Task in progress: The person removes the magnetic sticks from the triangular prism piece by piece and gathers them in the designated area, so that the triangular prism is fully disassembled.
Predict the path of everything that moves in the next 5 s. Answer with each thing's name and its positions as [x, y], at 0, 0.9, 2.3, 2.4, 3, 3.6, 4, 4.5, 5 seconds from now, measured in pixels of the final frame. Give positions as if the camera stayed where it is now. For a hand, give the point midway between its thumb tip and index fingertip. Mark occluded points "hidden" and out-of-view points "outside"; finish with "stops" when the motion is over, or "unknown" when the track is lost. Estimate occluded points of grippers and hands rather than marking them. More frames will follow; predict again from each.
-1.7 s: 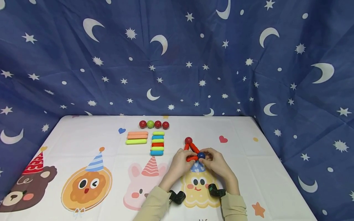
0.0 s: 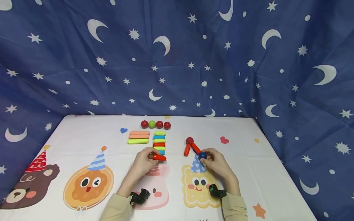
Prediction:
red magnetic stick: [187, 150] [187, 150] [187, 150] [187, 150] [187, 148] [186, 147] [185, 148] [168, 158] [158, 162]
left hand: [159, 158] [152, 158] [181, 149] [183, 149] [188, 148] [187, 148] [186, 149] [169, 157] [159, 163]
right hand: [201, 156] [201, 156] [198, 152] [197, 148] [190, 139] [189, 140] [190, 140] [191, 142] [193, 149]

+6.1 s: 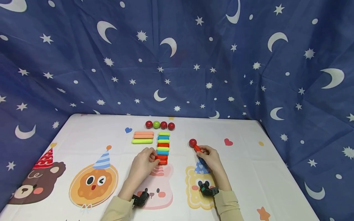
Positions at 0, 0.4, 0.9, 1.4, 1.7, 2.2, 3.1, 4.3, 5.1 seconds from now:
red magnetic ball: [192, 143] [191, 144] [190, 146] [189, 149] [188, 149] [188, 149] [162, 134] [140, 125] [141, 125]
left hand: [157, 159] [176, 153] [188, 145] [189, 148] [189, 148] [189, 149] [163, 134] [141, 124] [141, 119]

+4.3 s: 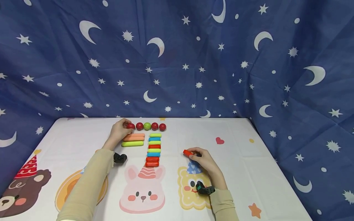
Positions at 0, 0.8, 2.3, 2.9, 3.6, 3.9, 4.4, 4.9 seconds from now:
red magnetic stick: [189, 153] [189, 153] [187, 157] [188, 157] [184, 159] [168, 166] [153, 171] [151, 169]
blue magnetic ball: hidden hidden [197, 159] [198, 157] [199, 154] [199, 154] [193, 146] [172, 128]
left hand: [131, 126] [130, 121] [186, 157] [186, 156] [182, 160] [166, 167] [150, 171] [147, 171]
right hand: [188, 154] [188, 154] [194, 159] [194, 156] [196, 154] [196, 153] [189, 143] [170, 127]

